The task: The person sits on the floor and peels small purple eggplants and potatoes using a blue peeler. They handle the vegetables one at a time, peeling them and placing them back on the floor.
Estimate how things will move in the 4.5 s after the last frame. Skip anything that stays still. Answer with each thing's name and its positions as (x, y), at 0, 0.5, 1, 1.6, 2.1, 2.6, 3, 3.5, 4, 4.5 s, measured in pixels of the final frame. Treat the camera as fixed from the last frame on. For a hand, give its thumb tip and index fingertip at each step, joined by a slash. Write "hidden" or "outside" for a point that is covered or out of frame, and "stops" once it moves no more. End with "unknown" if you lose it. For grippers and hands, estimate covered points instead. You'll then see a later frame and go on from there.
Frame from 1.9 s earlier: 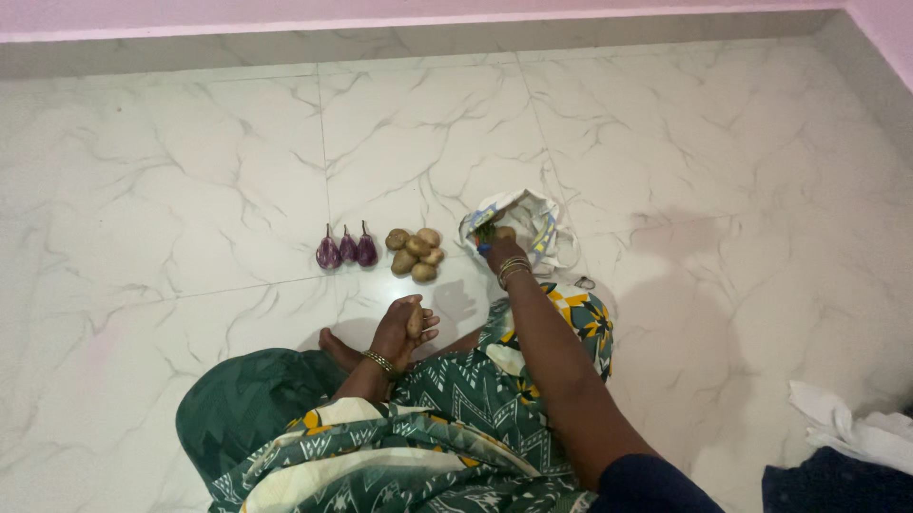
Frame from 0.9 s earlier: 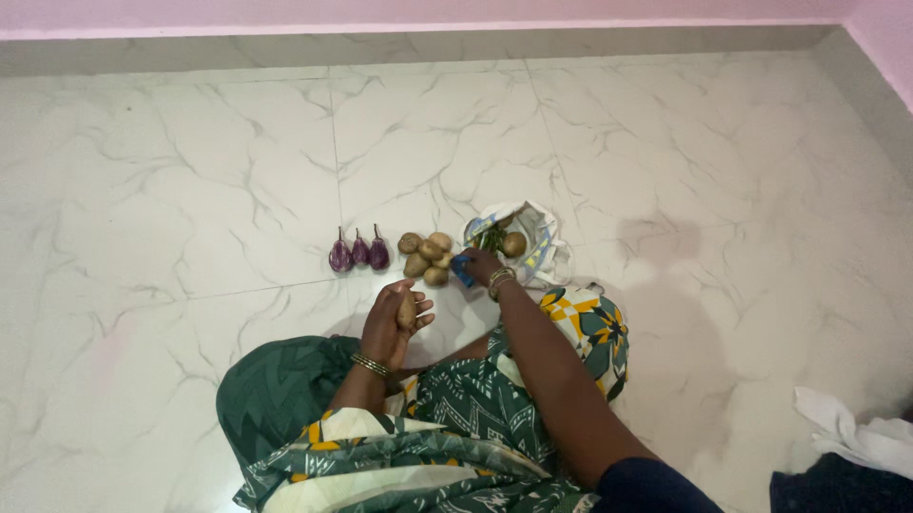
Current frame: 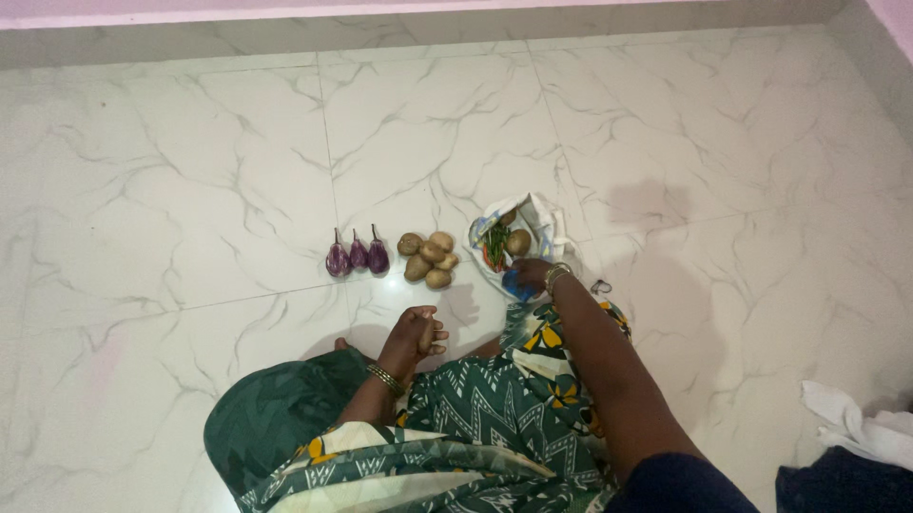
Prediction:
small oval potato: (425, 335) (425, 334) (419, 312) (424, 317) (418, 306) (427, 315) (413, 305) (425, 317) (422, 307) (420, 316)
blue peeler: (515, 284) (515, 279) (453, 293) (432, 314) (437, 311) (435, 301) (432, 312) (431, 305) (436, 304) (424, 307)
left hand: (429, 313)/(434, 311) (426, 312)/(431, 312) (424, 324)/(417, 298) (434, 329)/(423, 305) (425, 316)/(408, 297) (434, 324)/(422, 301) (426, 314)/(404, 293) (435, 330)/(419, 302) (427, 321)/(411, 291) (431, 327)/(416, 297)
right hand: (507, 276)/(506, 269) (505, 271)/(505, 265) (457, 295)/(451, 283) (444, 317)/(430, 300) (440, 310)/(436, 300) (440, 305)/(433, 293) (436, 310)/(430, 296) (439, 310)/(429, 295) (438, 303)/(432, 294) (434, 313)/(424, 296)

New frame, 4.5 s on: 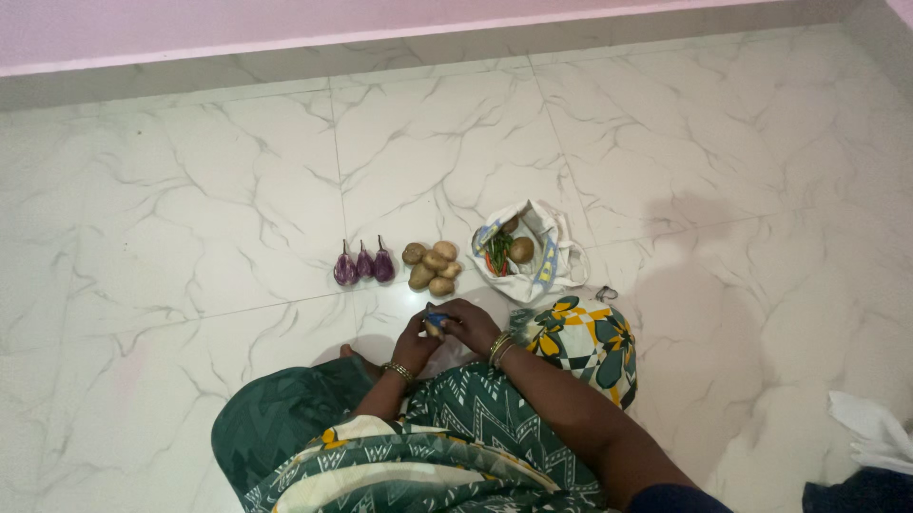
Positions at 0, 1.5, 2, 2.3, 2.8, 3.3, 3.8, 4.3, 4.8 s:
small oval potato: (432, 328) (445, 330) (427, 318) (434, 324) (431, 318) (418, 315) (434, 326) (413, 317) (432, 325)
left hand: (443, 338)/(428, 309) (455, 347)/(438, 310) (441, 332)/(418, 304) (443, 335)/(426, 307) (442, 332)/(420, 304) (433, 327)/(410, 303) (440, 339)/(427, 307) (426, 325)/(404, 302) (436, 338)/(423, 309)

